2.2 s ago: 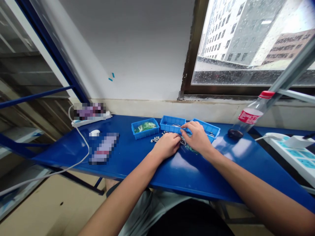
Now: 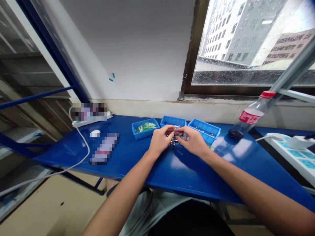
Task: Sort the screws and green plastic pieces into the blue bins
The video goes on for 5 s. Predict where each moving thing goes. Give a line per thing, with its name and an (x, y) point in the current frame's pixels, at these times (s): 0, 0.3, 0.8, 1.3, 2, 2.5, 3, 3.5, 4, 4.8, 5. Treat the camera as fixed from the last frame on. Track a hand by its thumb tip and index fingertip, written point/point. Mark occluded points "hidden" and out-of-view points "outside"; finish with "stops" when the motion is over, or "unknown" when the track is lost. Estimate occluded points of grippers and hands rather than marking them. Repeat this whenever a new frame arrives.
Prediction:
long silver screw: (175, 132) (175, 134) (176, 132) (176, 131) (178, 129) (175, 132) (178, 129) (181, 128) (180, 129) (175, 131) (174, 131)
left hand: (175, 134)/(177, 129) (177, 136)/(172, 135) (176, 131)/(172, 124) (176, 131)/(172, 132) (179, 131)/(180, 129) (178, 132)/(173, 132) (178, 130)/(180, 129) (176, 140)/(176, 134) (175, 140)/(174, 136) (176, 135)/(176, 133) (173, 136)/(175, 130)
right hand: (177, 136)/(175, 132) (177, 135)/(177, 135) (178, 133)/(177, 134) (178, 133)/(175, 134) (177, 133)/(176, 134) (175, 136)/(174, 134) (177, 132)/(176, 133) (182, 126)/(183, 131) (180, 128)/(182, 134) (177, 132)/(177, 133) (175, 133)/(176, 133)

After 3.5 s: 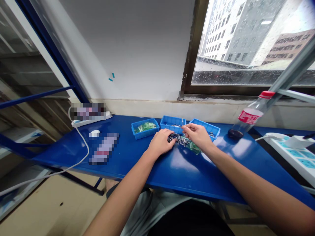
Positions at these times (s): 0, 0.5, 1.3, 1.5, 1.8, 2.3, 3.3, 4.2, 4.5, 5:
long silver screw: (181, 128) (179, 129) (175, 131) (174, 131) (172, 131) (174, 131) (173, 131) (176, 127) stops
left hand: (176, 140)/(176, 134) (175, 139)/(173, 136) (175, 134)/(176, 133) (173, 135)/(174, 130) (170, 137)/(175, 128) (174, 135)/(176, 134) (171, 134)/(174, 130) unknown
right hand: (182, 126)/(183, 131) (180, 128)/(181, 133) (176, 132)/(177, 133) (175, 133)/(176, 133) (174, 135)/(175, 132) (176, 136)/(172, 130) (174, 134)/(175, 131) (177, 128)/(177, 128) stops

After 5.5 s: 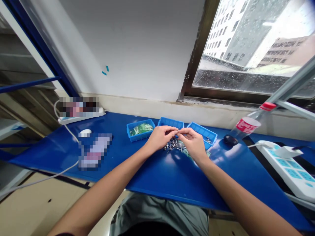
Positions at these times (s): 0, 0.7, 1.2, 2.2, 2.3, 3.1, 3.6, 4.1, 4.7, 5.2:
long silver screw: (178, 133) (176, 136) (173, 138) (175, 135) (175, 135) (187, 129) hidden hidden hidden hidden
left hand: (177, 133)/(180, 132) (178, 139)/(179, 142) (173, 141)/(177, 140) (174, 139)/(177, 136) (173, 138)/(176, 137) (171, 136)/(174, 135) (155, 118)/(160, 119) (163, 124)/(167, 128) (168, 129)/(171, 132) (167, 129)/(170, 131)
right hand: (178, 134)/(180, 133) (178, 139)/(175, 137) (175, 139)/(175, 138) (175, 138)/(180, 131) (175, 138)/(180, 130) (186, 134)/(184, 132) (158, 155)/(149, 150) (166, 148)/(161, 149) (166, 147)/(163, 148) (169, 143)/(165, 144)

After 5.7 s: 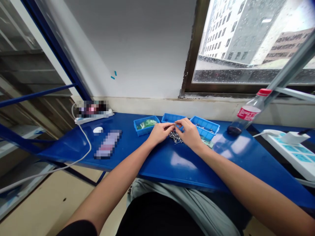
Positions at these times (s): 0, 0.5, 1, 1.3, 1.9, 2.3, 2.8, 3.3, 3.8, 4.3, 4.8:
left hand: (175, 127)/(177, 126) (174, 129)/(174, 127) (175, 128)/(175, 125) (176, 129)/(177, 128) (173, 130)/(175, 125) (175, 129)/(177, 128) (173, 131)/(174, 125) (173, 126)/(171, 121) (174, 126)/(169, 119) (172, 123)/(169, 116) (174, 128)/(171, 119)

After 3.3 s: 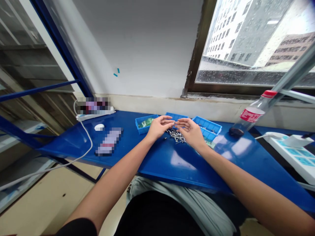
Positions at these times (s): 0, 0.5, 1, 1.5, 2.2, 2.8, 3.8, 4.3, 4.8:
silver screw: (175, 124) (175, 124) (175, 122) (176, 124) (177, 127) (191, 119) hidden hidden hidden
silver screw: hidden hidden hidden hidden hidden hidden hidden (173, 130) (178, 126)
left hand: (175, 125)/(173, 120) (176, 125)/(171, 118) (174, 122)/(171, 115) (176, 127)/(173, 118) (177, 130)/(180, 123) (180, 140)/(181, 133) (173, 129)/(175, 129) (174, 127)/(176, 127) (175, 130)/(179, 127)
right hand: (177, 126)/(179, 122) (177, 126)/(178, 122) (177, 127)/(177, 123) (177, 127)/(177, 123) (177, 130)/(178, 129) (192, 121)/(191, 121) (175, 139)/(171, 140) (175, 137)/(172, 138) (179, 129)/(179, 128)

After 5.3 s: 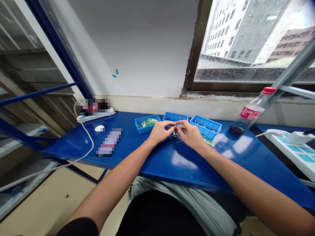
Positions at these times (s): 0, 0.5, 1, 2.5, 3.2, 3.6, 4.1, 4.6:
left hand: (175, 128)/(177, 126) (173, 128)/(177, 128) (177, 127)/(177, 128) (177, 129)/(178, 130) (175, 128)/(176, 122) (175, 128)/(175, 123) (172, 123)/(170, 117) (174, 126)/(172, 119)

